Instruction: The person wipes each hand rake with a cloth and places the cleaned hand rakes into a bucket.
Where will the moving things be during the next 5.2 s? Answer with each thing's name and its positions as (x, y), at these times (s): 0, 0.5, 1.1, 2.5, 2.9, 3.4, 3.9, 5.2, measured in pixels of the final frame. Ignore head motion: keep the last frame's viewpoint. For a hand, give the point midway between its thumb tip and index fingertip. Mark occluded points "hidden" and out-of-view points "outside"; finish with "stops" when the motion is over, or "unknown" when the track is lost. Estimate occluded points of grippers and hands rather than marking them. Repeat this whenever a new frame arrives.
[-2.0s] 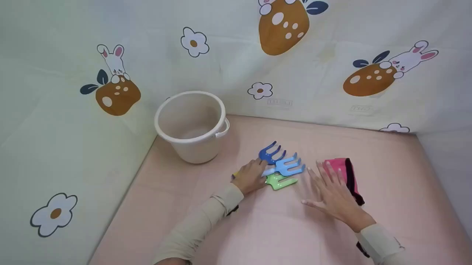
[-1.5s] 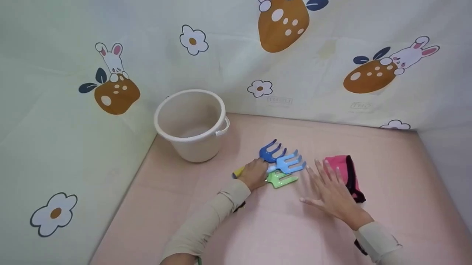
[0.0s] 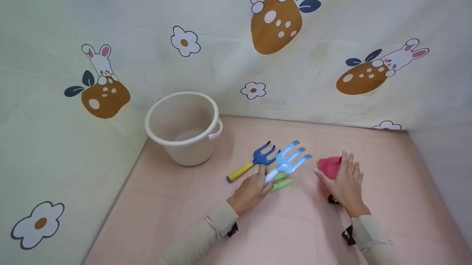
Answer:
light blue hand rake: (284, 163) (281, 173) (281, 173) (278, 167) (280, 166) (280, 168) (282, 165) (278, 170)
pink cloth with black trim: (331, 174) (331, 175) (331, 177) (332, 181) (325, 188) (308, 197) (296, 197) (292, 194)
right hand: (328, 164) (334, 163) (335, 173) (334, 171) (323, 174) (304, 180) (292, 179) (290, 176)

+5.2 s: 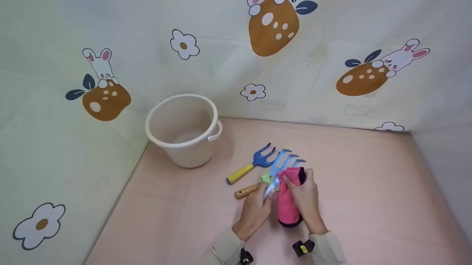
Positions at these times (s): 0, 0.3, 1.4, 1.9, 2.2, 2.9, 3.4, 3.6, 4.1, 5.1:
light blue hand rake: (277, 172) (277, 173) (279, 176) (278, 177) (280, 177) (278, 176) (280, 175) (280, 174) (281, 177) (282, 182)
pink cloth with black trim: (289, 196) (292, 196) (297, 189) (299, 187) (301, 185) (311, 192) (295, 197) (293, 199) (295, 203) (299, 191)
right hand: (289, 178) (291, 178) (301, 171) (301, 173) (306, 172) (311, 172) (288, 184) (284, 186) (285, 187) (300, 174)

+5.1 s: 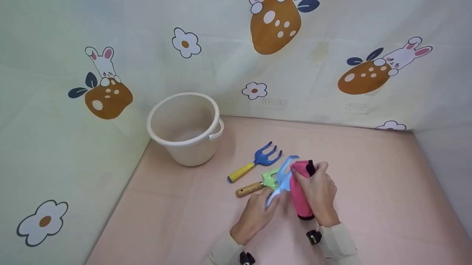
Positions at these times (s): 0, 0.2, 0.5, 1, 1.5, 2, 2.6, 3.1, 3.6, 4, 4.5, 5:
light blue hand rake: (284, 180) (286, 181) (287, 182) (283, 183) (284, 181) (283, 178) (280, 193) (281, 194) (284, 186) (285, 186) (286, 187) (282, 186)
pink cloth with black trim: (300, 189) (300, 189) (301, 188) (314, 185) (305, 197) (298, 197) (297, 196) (296, 193) (296, 189) (297, 187) (298, 189) (311, 188)
right hand: (301, 172) (301, 172) (301, 174) (314, 174) (301, 183) (291, 184) (289, 181) (290, 177) (297, 172) (297, 169) (298, 170) (316, 171)

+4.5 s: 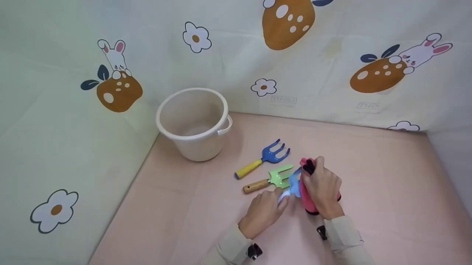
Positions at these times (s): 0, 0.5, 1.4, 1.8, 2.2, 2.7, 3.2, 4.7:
light blue hand rake: (294, 185) (289, 183) (292, 168) (294, 168) (295, 170) (296, 171) (297, 175) (301, 174)
pink cloth with black trim: (306, 187) (320, 187) (299, 198) (300, 198) (303, 197) (311, 193) (318, 189) (315, 190)
left hand: (284, 198) (277, 196) (281, 188) (284, 185) (285, 187) (285, 189) stops
right hand: (306, 168) (325, 170) (300, 181) (302, 180) (308, 178) (315, 174) (323, 170) (318, 167)

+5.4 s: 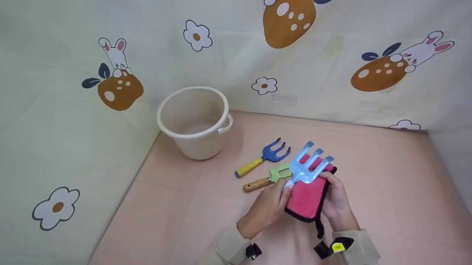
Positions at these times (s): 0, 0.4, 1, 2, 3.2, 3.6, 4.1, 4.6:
light blue hand rake: (302, 172) (302, 174) (302, 178) (300, 183) (306, 176) (305, 178) (306, 180) (305, 185)
pink cloth with black trim: (310, 191) (315, 187) (325, 183) (331, 179) (308, 193) (308, 193) (308, 194) hidden
right hand: (313, 170) (322, 164) (332, 160) (332, 161) (308, 168) (309, 170) (311, 166) unknown

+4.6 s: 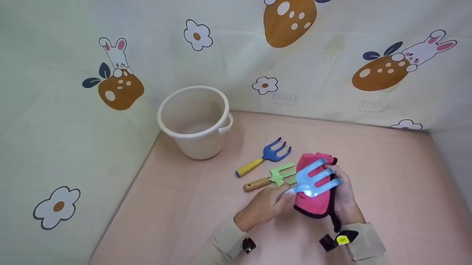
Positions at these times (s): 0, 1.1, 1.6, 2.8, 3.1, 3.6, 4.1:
light blue hand rake: (306, 185) (305, 187) (301, 188) (289, 169) (290, 166) (293, 170) (294, 186)
pink cloth with black trim: hidden (332, 183) (332, 179) (313, 194) (302, 192) (301, 192) (306, 185)
left hand: (291, 195) (290, 194) (287, 197) (280, 185) (284, 187) (286, 192) (285, 201)

